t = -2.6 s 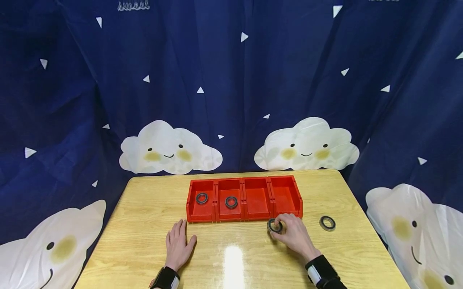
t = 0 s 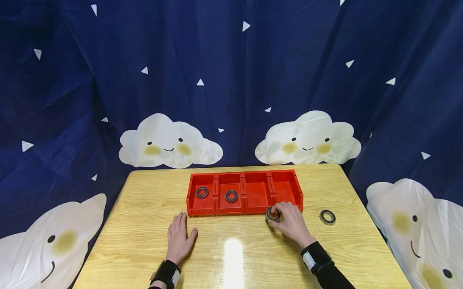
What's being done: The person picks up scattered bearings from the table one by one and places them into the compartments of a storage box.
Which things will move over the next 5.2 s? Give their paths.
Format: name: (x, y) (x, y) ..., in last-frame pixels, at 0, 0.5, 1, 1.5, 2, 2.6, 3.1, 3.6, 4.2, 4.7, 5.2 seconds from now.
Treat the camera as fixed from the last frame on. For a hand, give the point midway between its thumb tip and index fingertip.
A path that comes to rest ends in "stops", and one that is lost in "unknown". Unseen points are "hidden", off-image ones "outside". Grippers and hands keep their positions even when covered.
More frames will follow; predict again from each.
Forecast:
black ring bearing: (273, 214) (264, 199) (260, 194) stops
right hand: (273, 217) (263, 202) (259, 197) (260, 199) (265, 194) (308, 204) (317, 212) (318, 214) (324, 215) (324, 215) (319, 214)

